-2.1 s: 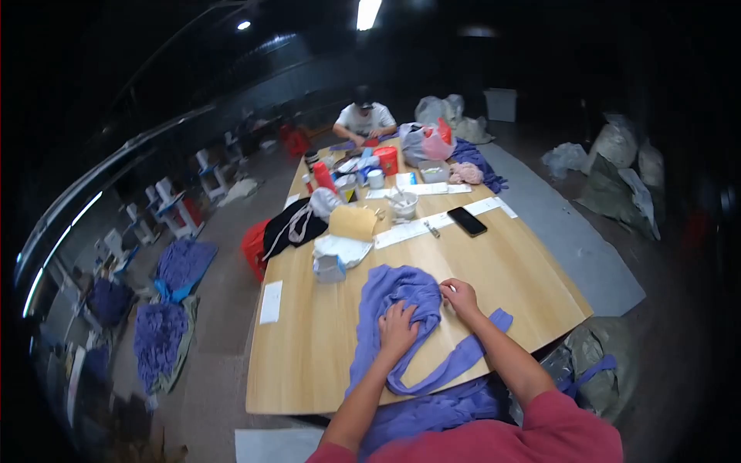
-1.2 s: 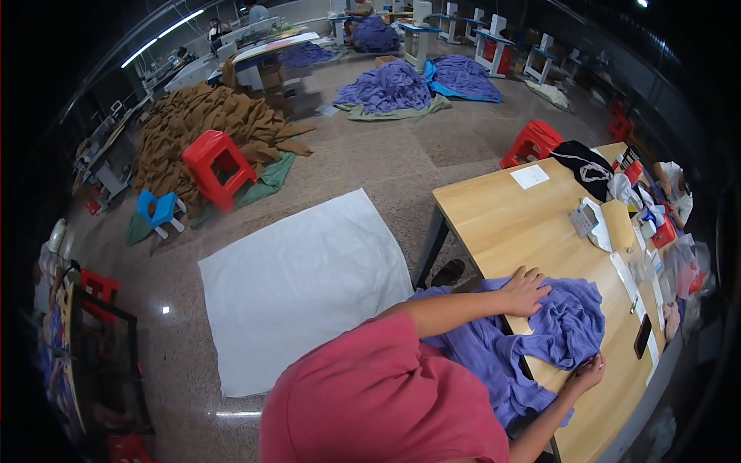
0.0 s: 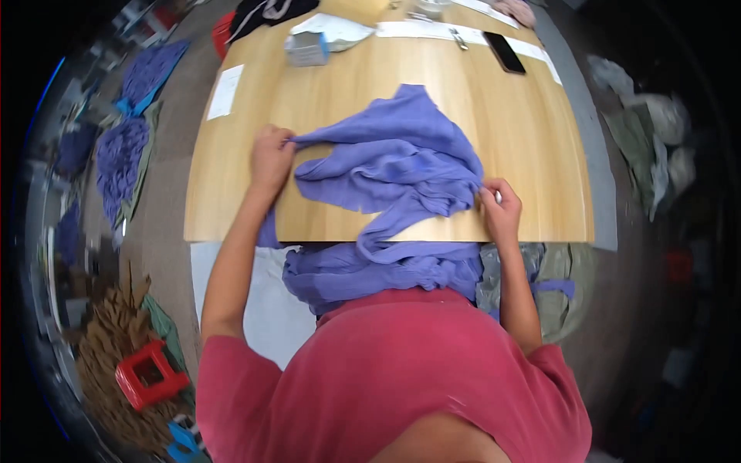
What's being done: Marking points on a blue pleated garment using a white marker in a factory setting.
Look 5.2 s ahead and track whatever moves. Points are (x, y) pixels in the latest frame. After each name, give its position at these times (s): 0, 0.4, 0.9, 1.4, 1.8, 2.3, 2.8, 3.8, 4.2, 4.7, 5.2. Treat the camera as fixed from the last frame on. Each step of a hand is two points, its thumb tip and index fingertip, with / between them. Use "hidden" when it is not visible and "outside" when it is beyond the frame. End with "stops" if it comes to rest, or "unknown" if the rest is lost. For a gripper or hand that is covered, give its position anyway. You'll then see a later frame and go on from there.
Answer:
blue pleated garment: (394, 162) (410, 158) (405, 166) (407, 150) (505, 167) (480, 88) (417, 132) (432, 175) stops
white marker: (498, 197) (500, 211) (496, 115) (590, 132) (699, 183) (581, 174) (497, 177) (392, 201) (380, 221) (357, 198) (355, 190)
left hand: (292, 142)/(291, 138) (393, 44)/outside (329, 159)/(329, 149) (411, 131)/(404, 96) (378, 173)/(383, 155) (306, 84)/(296, 43) (328, 155)/(333, 146) (332, 219)/(333, 208) (349, 237)/(349, 215) (352, 240)/(351, 219) (343, 216)/(339, 209)
right hand: (483, 188)/(483, 188) (483, 210)/(483, 209) (479, 110)/(480, 109) (449, 98)/(457, 92) (693, 147)/(691, 146) unknown

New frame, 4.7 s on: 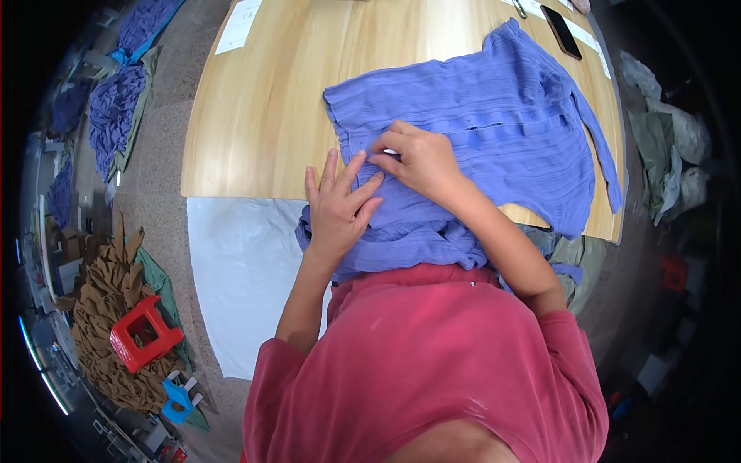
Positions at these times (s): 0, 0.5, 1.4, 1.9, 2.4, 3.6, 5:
white marker: (388, 154) (385, 144) (390, 139) (388, 140) (401, 132) (384, 154) (409, 163)
left hand: (379, 201)/(380, 178) (371, 174)/(366, 166) (371, 176)/(361, 150) (372, 169)/(363, 147) (370, 167)/(363, 148) (369, 168)/(365, 148) (390, 173)/(386, 152)
right hand: (381, 154)/(382, 148) (371, 149)/(380, 142) (376, 141)/(385, 139) (376, 141)/(385, 139) (389, 140)/(393, 126) (382, 162)/(381, 155) (404, 168)/(405, 158)

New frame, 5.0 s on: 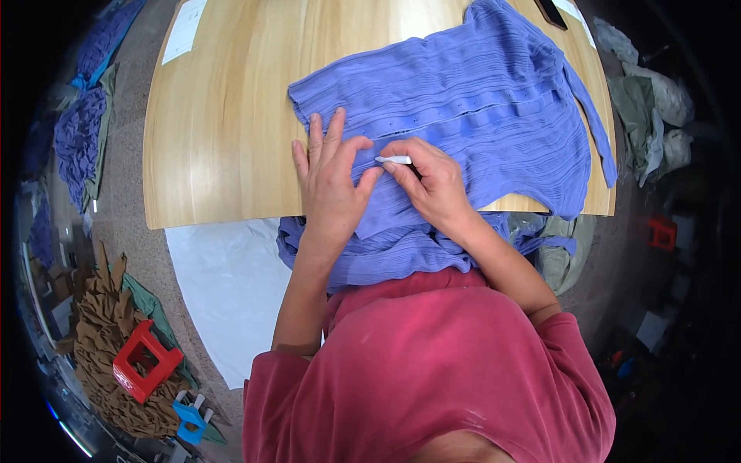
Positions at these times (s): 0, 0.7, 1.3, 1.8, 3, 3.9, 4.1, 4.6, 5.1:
white marker: (394, 160) (438, 166) (434, 153) (423, 156) (450, 155) (432, 146) (467, 164) (460, 176) (441, 148)
left hand: (372, 171)/(366, 149) (384, 170)/(380, 155) (393, 164)/(387, 147) (394, 166)/(389, 145) (401, 166)/(398, 151) (403, 167)/(399, 151) (386, 167)/(384, 153) (406, 160)/(407, 147) (408, 167)/(408, 147)
right hand: (389, 166)/(388, 154) (435, 167)/(434, 162) (426, 160)/(428, 149) (415, 160)/(417, 151) (442, 163)/(443, 156) (422, 153)/(429, 149) (460, 161)/(462, 163) (449, 177)/(456, 174) (433, 155)/(435, 146)

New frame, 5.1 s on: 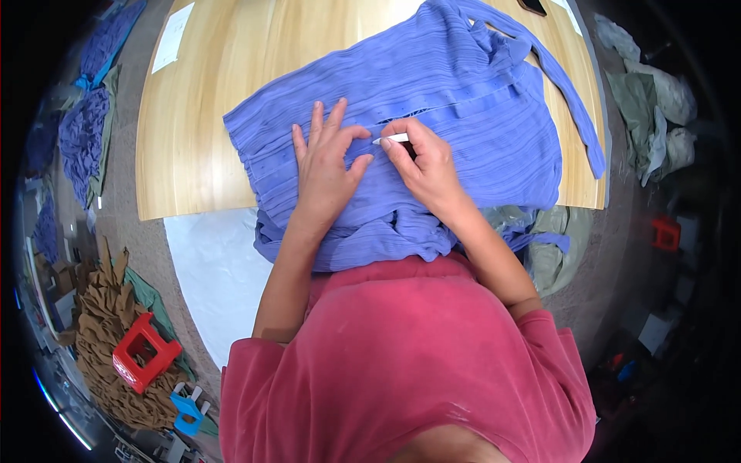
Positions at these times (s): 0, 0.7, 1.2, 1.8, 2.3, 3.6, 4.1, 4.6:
blue pleated garment: (396, 116) (396, 116) (390, 125) stops
white marker: (393, 139) (385, 139) (446, 148) (434, 155) (435, 146) outside hidden hidden
left hand: (366, 160)/(364, 140) (367, 158)/(363, 138) (346, 163)/(345, 147) (377, 148)/(375, 135) (381, 156)/(377, 136) (295, 34)/(295, 35) (301, 38)/(301, 38) (314, 21)/(318, 20)
right hand: (384, 146)/(386, 137) (376, 143)/(381, 139) (438, 144)/(440, 147) (423, 156)/(431, 157) (429, 148)/(429, 141) outside outside outside

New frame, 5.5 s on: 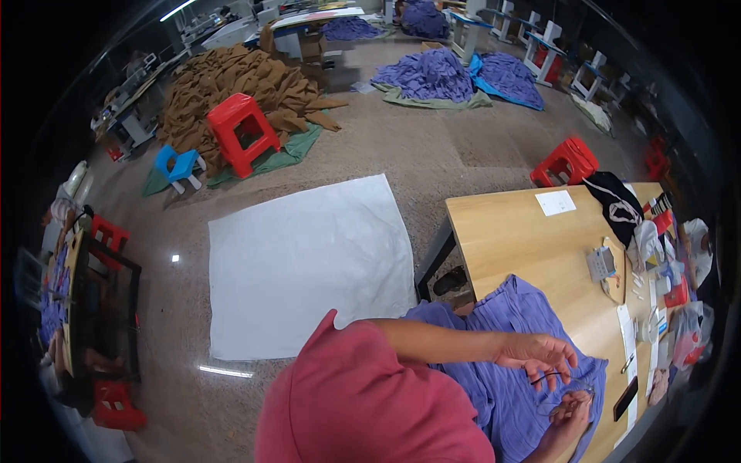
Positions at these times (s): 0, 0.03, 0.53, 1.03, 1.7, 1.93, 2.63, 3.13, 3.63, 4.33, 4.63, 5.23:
white marker: hidden hidden (552, 434) (566, 448) (604, 457) (610, 457) hidden hidden outside outside (588, 462) (584, 461)
metal-framed eyeglasses: (567, 388) (565, 389) (530, 407) (554, 410) (567, 416) (567, 399) outside (550, 450) (550, 400) (548, 398) (541, 410) (535, 390)
left hand: (568, 357)/(571, 366) (565, 362)/(569, 367) (538, 405)/(541, 410) (560, 380)/(560, 386) (539, 386)/(540, 388) (539, 371)/(540, 364) (507, 451)/(518, 436) (563, 387)/(564, 391) (566, 363)/(560, 360) (563, 368)/(566, 362) (561, 371)/(561, 365) (558, 354)/(556, 350)
right hand: (584, 399)/(574, 397) (583, 400)/(572, 399) (546, 420)/(541, 415) (560, 431)/(563, 427) (610, 425)/(606, 423) (614, 435)/(613, 428) unknown

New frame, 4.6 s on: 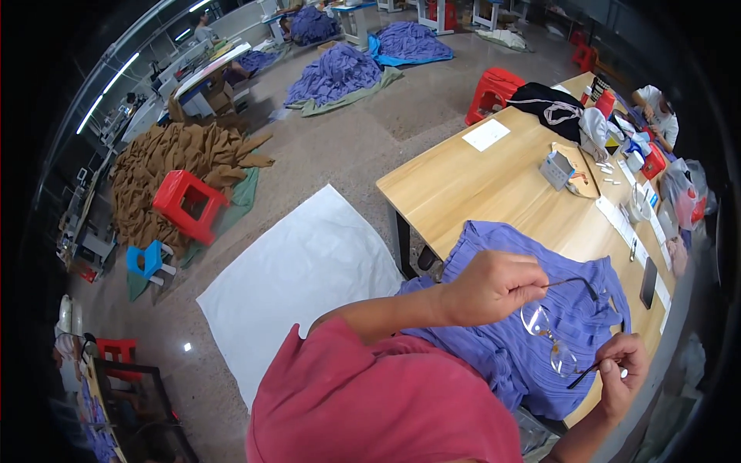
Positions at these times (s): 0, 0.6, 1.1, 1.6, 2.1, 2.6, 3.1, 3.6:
white marker: (623, 373) (620, 372) (622, 380) (619, 373) (639, 404) (633, 379) (625, 357) hidden
metal-framed eyeglasses: (550, 338) (539, 320) (542, 323) (546, 321) (565, 341) (574, 344) (556, 307) (568, 348)
left hand: (542, 294)/(540, 288) (533, 278)/(529, 275) (532, 277)/(529, 275) (532, 276)/(527, 276) (533, 296)/(533, 295) (538, 298)/(542, 296) (531, 252)/(524, 262) (557, 276)/(524, 297)
right hand: (604, 364)/(604, 360) (597, 367)/(605, 353) (616, 362)/(615, 353) (612, 358)/(607, 350) (630, 398)/(628, 388) (651, 385)/(651, 381) (614, 330)/(612, 321) (640, 409)/(644, 397)

